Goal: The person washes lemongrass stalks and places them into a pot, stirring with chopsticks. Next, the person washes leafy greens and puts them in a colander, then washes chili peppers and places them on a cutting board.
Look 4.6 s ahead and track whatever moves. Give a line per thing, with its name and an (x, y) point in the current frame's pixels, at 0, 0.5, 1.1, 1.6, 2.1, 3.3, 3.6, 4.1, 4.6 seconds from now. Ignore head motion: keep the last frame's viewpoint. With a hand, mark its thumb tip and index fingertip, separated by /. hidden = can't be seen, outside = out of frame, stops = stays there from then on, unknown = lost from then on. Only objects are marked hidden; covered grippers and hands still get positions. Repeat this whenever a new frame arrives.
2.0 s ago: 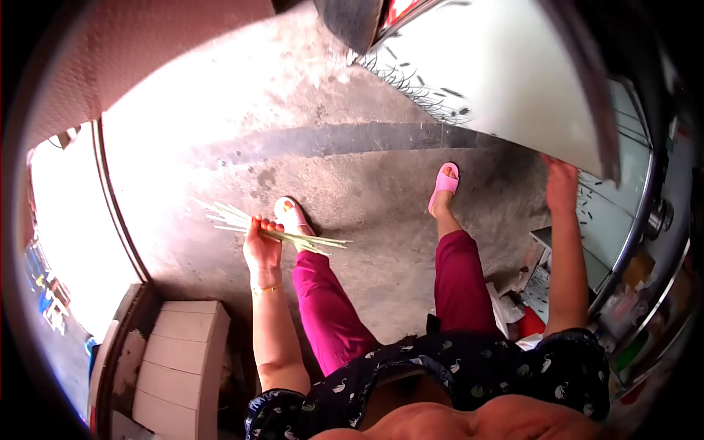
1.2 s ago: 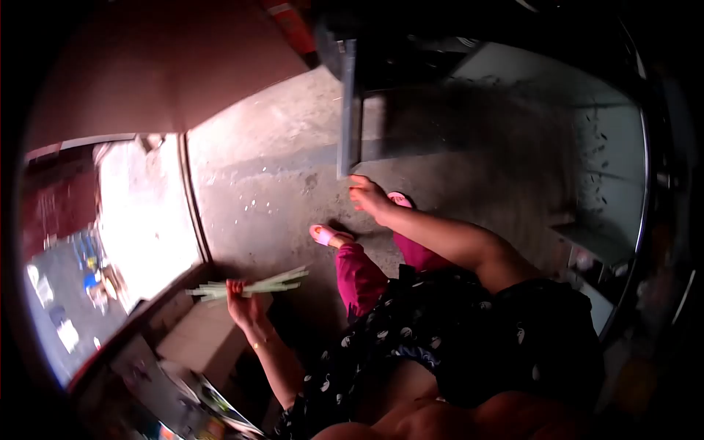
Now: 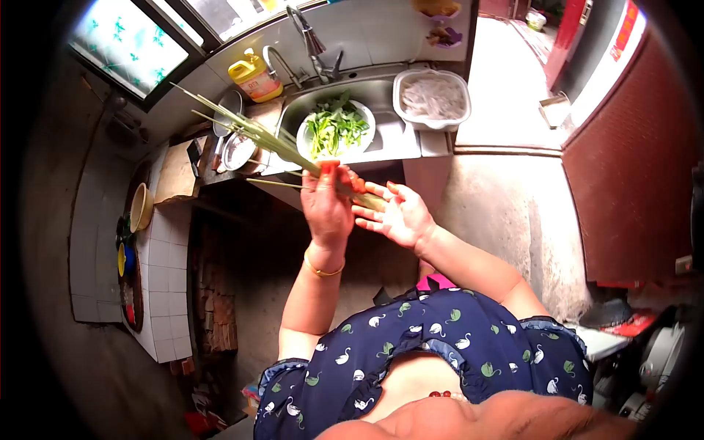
bunch of lemongrass stalks: (295, 157) (320, 120) (320, 98) (333, 104) (321, 105) (319, 105) (311, 109) (279, 91) hidden
left hand: (327, 164)/(336, 160) (324, 120)/(332, 117) (318, 96)/(329, 93) (333, 93)/(336, 96) (319, 103)/(326, 105) (325, 104)/(328, 100) (317, 106)/(320, 101) (301, 103)/(302, 98) (411, 90)/(410, 78)
right hand: (390, 182)/(368, 184) (340, 72)/(337, 61) (333, 62)/(334, 58) (329, 87)/(323, 92) (338, 62)/(329, 62) (327, 48)/(323, 52) (328, 44)/(324, 50) (370, 139)/(365, 136) (534, 376)/(533, 372)

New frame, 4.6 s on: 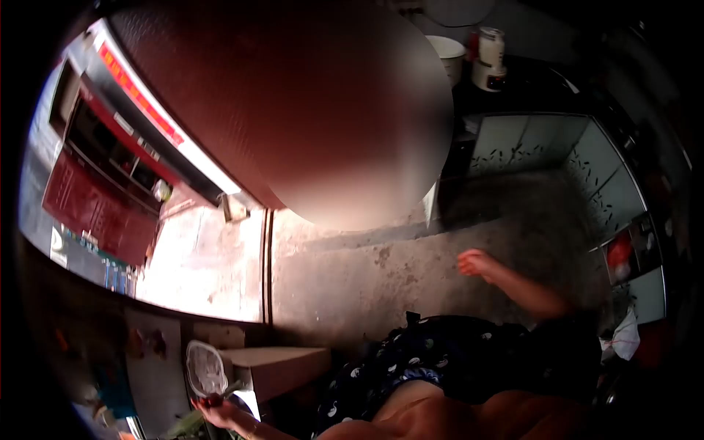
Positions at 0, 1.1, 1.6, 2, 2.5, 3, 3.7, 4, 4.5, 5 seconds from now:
bunch of lemongrass stalks: hidden (430, 32) (449, 37) stops
left hand: (200, 398)/(192, 394) (429, 40)/(426, 44) (436, 36)/(436, 35) (425, 38)/(431, 36) (466, 32)/(468, 31) (525, 127)/(526, 129) (555, 294)/(552, 298) (480, 401)/(475, 403) outside outside
right hand: (462, 257)/(458, 259) (545, 241)/(550, 240) (549, 189)/(553, 189) (562, 208)/(560, 210) (575, 241)/(578, 243) (568, 328)/(566, 328) (358, 339)/(356, 342) (262, 387)/(262, 391) (122, 405)/(115, 405) unknown

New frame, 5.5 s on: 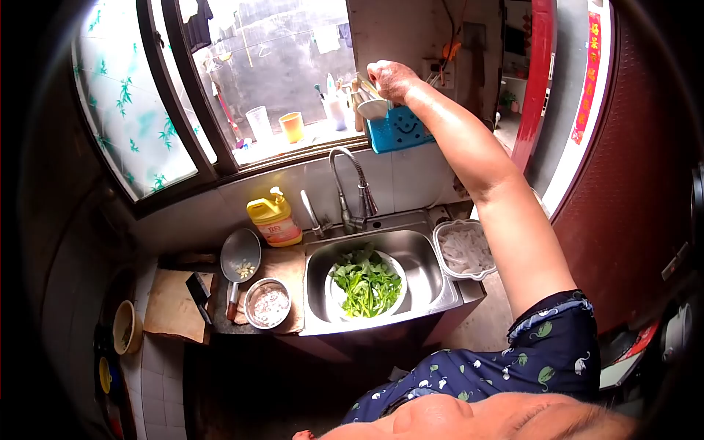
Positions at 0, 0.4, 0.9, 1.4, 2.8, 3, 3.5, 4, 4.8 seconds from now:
pair of wooden chopsticks: (371, 79) (404, 57) (576, 292) (639, 378) hidden hidden hidden hidden hidden
left hand: (314, 420)/(316, 417) (319, 393)/(321, 388) (528, 276)/(545, 271) (619, 376)/(617, 379) (624, 356)/(621, 356) (626, 348)/(623, 348) (626, 334)/(623, 334) stops
right hand: (377, 78)/(374, 78) (411, 14)/(407, 14) (574, 347)/(575, 336) (634, 379)/(636, 369) unknown

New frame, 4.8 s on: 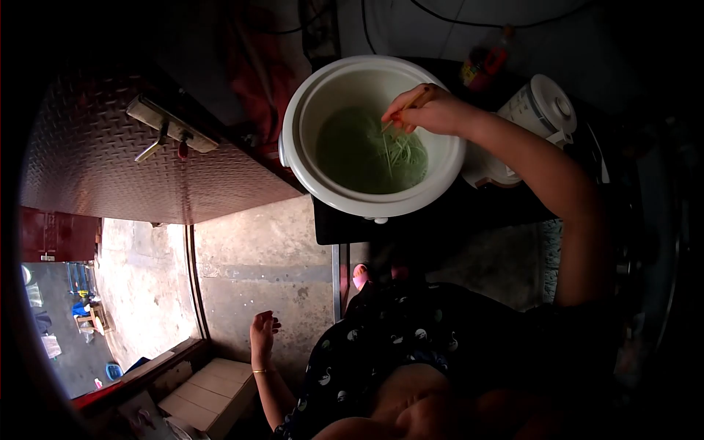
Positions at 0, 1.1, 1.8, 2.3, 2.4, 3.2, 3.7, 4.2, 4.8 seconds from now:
bunch of lemongrass stalks: (396, 145) (382, 151) (398, 144) (398, 144) hidden hidden hidden hidden hidden
pair of wooden chopsticks: (403, 112) (404, 113) (467, 149) (478, 250) (458, 241) (440, 231) hidden hidden hidden
left hand: (269, 318)/(271, 312) (264, 319)/(266, 314) (258, 328)/(260, 322) (288, 373)/(288, 367) (304, 383)/(303, 376) outside outside outside outside
right hand: (397, 117)/(387, 122) (399, 116)/(386, 120) (466, 142)/(455, 144) (475, 268)/(474, 261) (455, 247)/(454, 243) (440, 320)/(437, 311) (433, 372)/(432, 375) (294, 410)/(295, 408) outside

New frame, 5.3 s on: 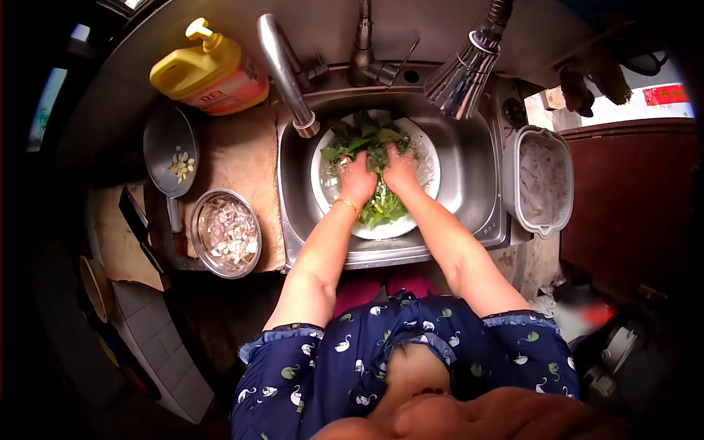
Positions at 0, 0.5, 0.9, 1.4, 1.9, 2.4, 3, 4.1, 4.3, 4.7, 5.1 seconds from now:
left hand: (366, 171)/(363, 152) (340, 165)/(338, 156) (374, 183)/(360, 168) (357, 171)/(355, 155) (375, 198)/(360, 168) (354, 157)/(345, 152) (364, 150)/(364, 139) (366, 165)/(363, 162) (359, 164)/(354, 157) (344, 173)/(325, 154) (363, 179)/(358, 170)
right hand: (389, 166)/(391, 143) (413, 153)/(409, 137) (388, 174)/(385, 154) (397, 157)/(391, 140) (384, 192)/(376, 165) (392, 148)/(402, 135) (407, 138)/(412, 119) (386, 155)/(394, 141) (398, 154)/(398, 140) (409, 165)/(399, 143) (388, 175)/(382, 158)

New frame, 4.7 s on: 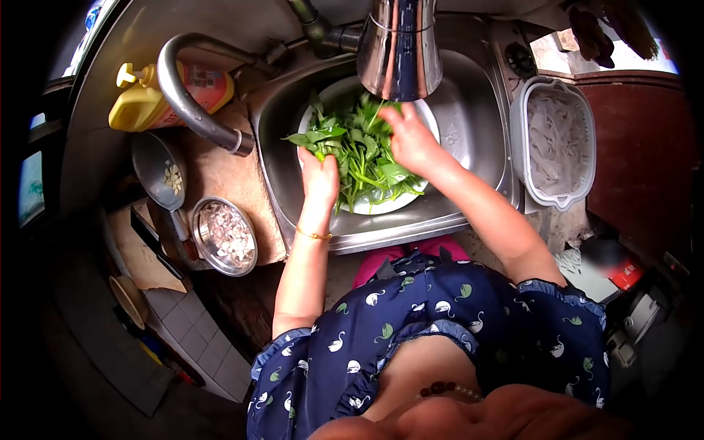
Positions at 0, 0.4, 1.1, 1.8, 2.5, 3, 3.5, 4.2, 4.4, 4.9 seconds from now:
bunch of leafy greens: (359, 152) (374, 150) (371, 151) (311, 177) (272, 187) (274, 201) (264, 214) (259, 219) (258, 217) (250, 216)
left hand: (327, 155)/(306, 137) (357, 152)/(352, 142) (367, 136)/(373, 135) (310, 220)/(303, 175) (270, 222)/(283, 179) (262, 236)/(273, 198) (239, 262)/(250, 210) (233, 258)/(240, 210) (232, 258)/(241, 212) (222, 256)/(234, 211)
right hand: (398, 136)/(383, 112) (382, 144)/(374, 127) (377, 124)/(370, 117) (340, 198)/(330, 176) (331, 182)/(317, 159) (342, 149)/(337, 132) (417, 113)/(415, 109) (430, 141)/(439, 130) (430, 140)/(434, 130) (432, 139)/(434, 127)

